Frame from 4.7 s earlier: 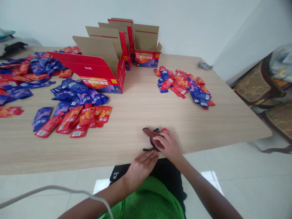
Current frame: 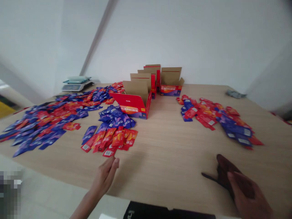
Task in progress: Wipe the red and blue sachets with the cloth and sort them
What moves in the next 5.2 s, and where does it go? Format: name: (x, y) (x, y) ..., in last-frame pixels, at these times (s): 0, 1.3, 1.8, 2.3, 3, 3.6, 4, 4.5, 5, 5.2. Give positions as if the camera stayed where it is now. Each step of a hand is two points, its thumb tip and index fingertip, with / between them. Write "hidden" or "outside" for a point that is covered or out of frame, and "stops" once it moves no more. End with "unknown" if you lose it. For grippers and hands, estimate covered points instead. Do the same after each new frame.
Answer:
dark brown cloth: (230, 175) hidden hidden hidden (220, 182) (220, 182) (200, 162) (168, 148) (161, 168) (166, 149)
red sachet: hidden hidden hidden hidden (170, 166) (170, 168) (170, 168) (169, 170) (166, 172) (169, 172)
left hand: (117, 160)/(116, 169) (212, 127)/(212, 120) (211, 123)/(210, 119) (207, 121)/(209, 118) (177, 160)/(177, 153) (167, 205)/(169, 187) (166, 207)/(170, 195) stops

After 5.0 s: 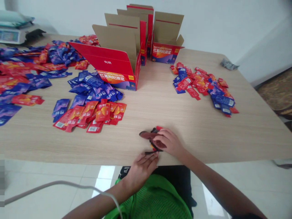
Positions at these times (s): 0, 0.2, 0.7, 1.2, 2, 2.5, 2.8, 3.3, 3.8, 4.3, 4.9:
dark brown cloth: (152, 139) (157, 122) (150, 143) (166, 115) (174, 111) (191, 132) (193, 132) (193, 131) (192, 129) (153, 144) (149, 150)
red sachet: (156, 141) (159, 141) (159, 134) (159, 139) (160, 140) (158, 145) (158, 154) (155, 145) (158, 143) (156, 146) (157, 136)
left hand: (157, 166)/(159, 159) (157, 166)/(160, 158) (157, 166)/(160, 159) (157, 166)/(160, 158) (161, 170)/(161, 159) (157, 166)/(162, 159) (156, 171)/(160, 162) (158, 134)/(158, 130) (161, 169)/(162, 157) (156, 168)/(159, 162) (155, 167)/(159, 162)
right hand: (155, 143)/(153, 141) (161, 124)/(159, 122) (154, 146)/(152, 146) (166, 119)/(165, 116) (175, 114)/(176, 111) (191, 133)/(194, 132) (194, 130)/(197, 130) (196, 130)/(198, 127) (196, 129)/(198, 127) (156, 147)/(153, 145) (155, 150)/(152, 148)

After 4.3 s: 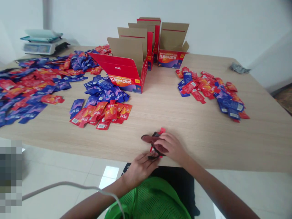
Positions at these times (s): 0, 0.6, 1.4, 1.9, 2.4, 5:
dark brown cloth: (154, 144) (151, 149) (152, 148) (162, 122) (154, 132) hidden
red sachet: (157, 146) (160, 137) (160, 136) (159, 144) (158, 148) (94, 111)
left hand: (157, 168)/(160, 162) (156, 166)/(160, 162) (156, 167)/(160, 163) (157, 166)/(161, 160) (157, 166)/(161, 160) (94, 114)/(90, 110)
right hand: (157, 146)/(155, 144) (156, 149)/(153, 146) (154, 150)/(152, 148) (163, 128)/(161, 123) (157, 134)/(155, 132) unknown

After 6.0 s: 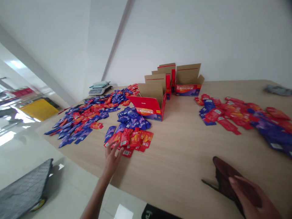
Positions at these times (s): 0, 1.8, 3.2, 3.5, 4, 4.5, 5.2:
dark brown cloth: (230, 181) (221, 184) (177, 187) (188, 161) (180, 186) (206, 156) (200, 154)
red sachet: (213, 115) (203, 134) (191, 175) (189, 185) (191, 175) (191, 184) (192, 184)
left hand: (121, 149)/(120, 143) (202, 128)/(196, 127) (180, 217)/(191, 213) stops
right hand: (230, 183)/(235, 180) (228, 189)/(224, 185) (182, 194)/(182, 190) (192, 164)/(190, 162) (185, 192)/(181, 190) (203, 161)/(205, 157) (202, 156)/(200, 154)

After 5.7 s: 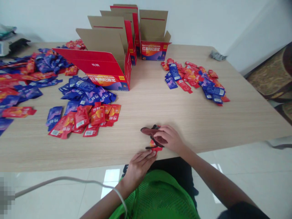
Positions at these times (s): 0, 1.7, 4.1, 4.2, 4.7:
dark brown cloth: (153, 136) hidden (188, 132) (187, 133) (186, 132)
red sachet: (156, 144) (50, 128) hidden hidden hidden
left hand: (150, 162)/(157, 157) (28, 130)/(37, 134) (135, 163)/(127, 172) (154, 153)/(144, 161) (180, 91)/(179, 84)

